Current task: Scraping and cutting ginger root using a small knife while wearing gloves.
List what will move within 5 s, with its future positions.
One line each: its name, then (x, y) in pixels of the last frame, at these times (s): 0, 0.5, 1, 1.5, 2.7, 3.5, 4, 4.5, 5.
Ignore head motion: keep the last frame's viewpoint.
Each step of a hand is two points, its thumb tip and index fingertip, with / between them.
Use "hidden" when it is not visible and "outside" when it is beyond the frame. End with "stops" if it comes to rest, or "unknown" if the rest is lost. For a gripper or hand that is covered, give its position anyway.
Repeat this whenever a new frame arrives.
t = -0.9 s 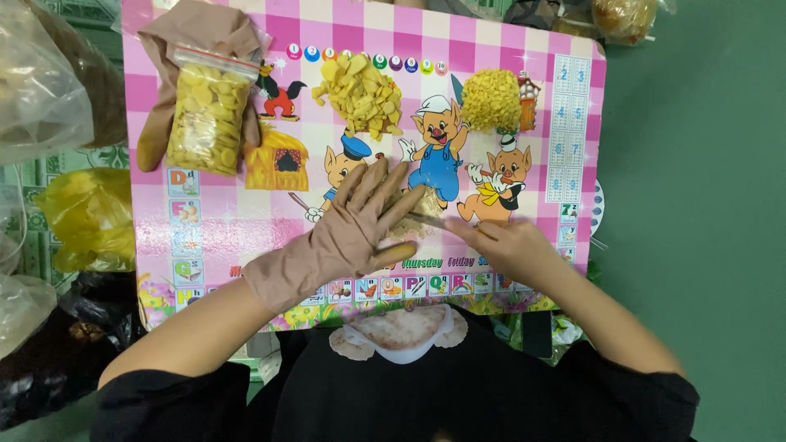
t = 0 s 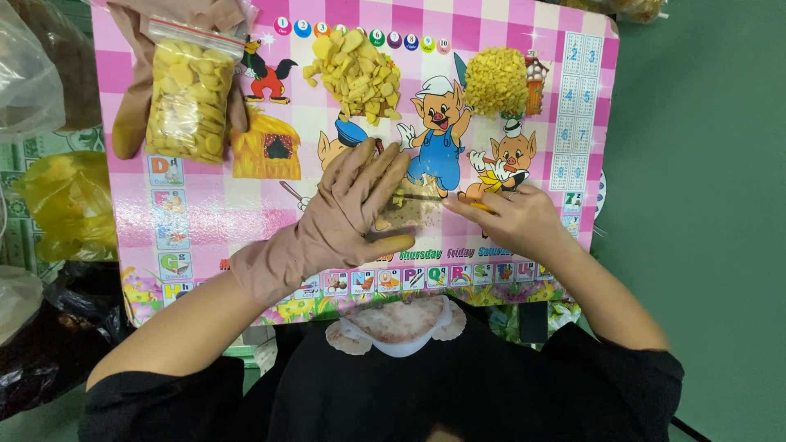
small knife with orange handle: (442, 199) (441, 204) (441, 212) (443, 202) (451, 218) (442, 212) (441, 211) (446, 222) (442, 220)
right hand: (478, 209)/(448, 202) (470, 221)/(447, 209) (469, 222)/(448, 213) (480, 210)/(450, 205) (465, 227)/(446, 208) (467, 232)/(448, 218) (462, 231)/(448, 219) (460, 233)/(446, 215) (467, 245)/(447, 226)

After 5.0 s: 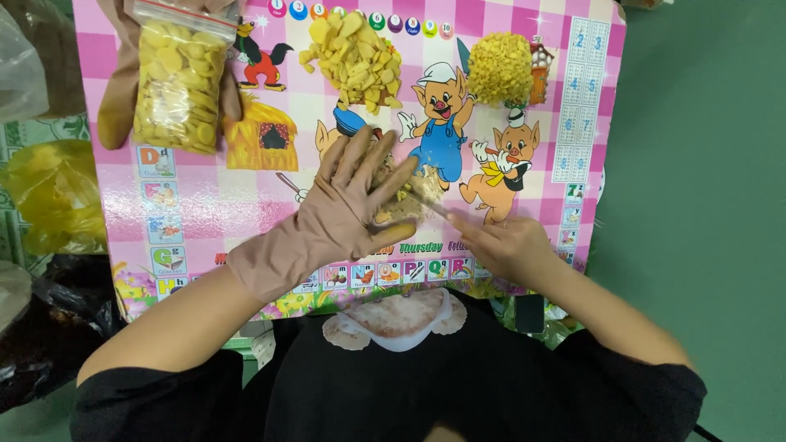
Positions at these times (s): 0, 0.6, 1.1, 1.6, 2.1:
small knife with orange handle: (445, 214) (449, 215) (441, 208) (485, 137) (485, 143)
left hand: (417, 234)/(418, 159) (419, 234)/(423, 161) (405, 231)/(412, 164) (401, 221)/(410, 158) (403, 212)/(409, 152)
right hand: (470, 240)/(451, 220) (475, 239)/(458, 224) (459, 231)/(440, 213) (495, 172)/(490, 155) (492, 167)/(487, 144)

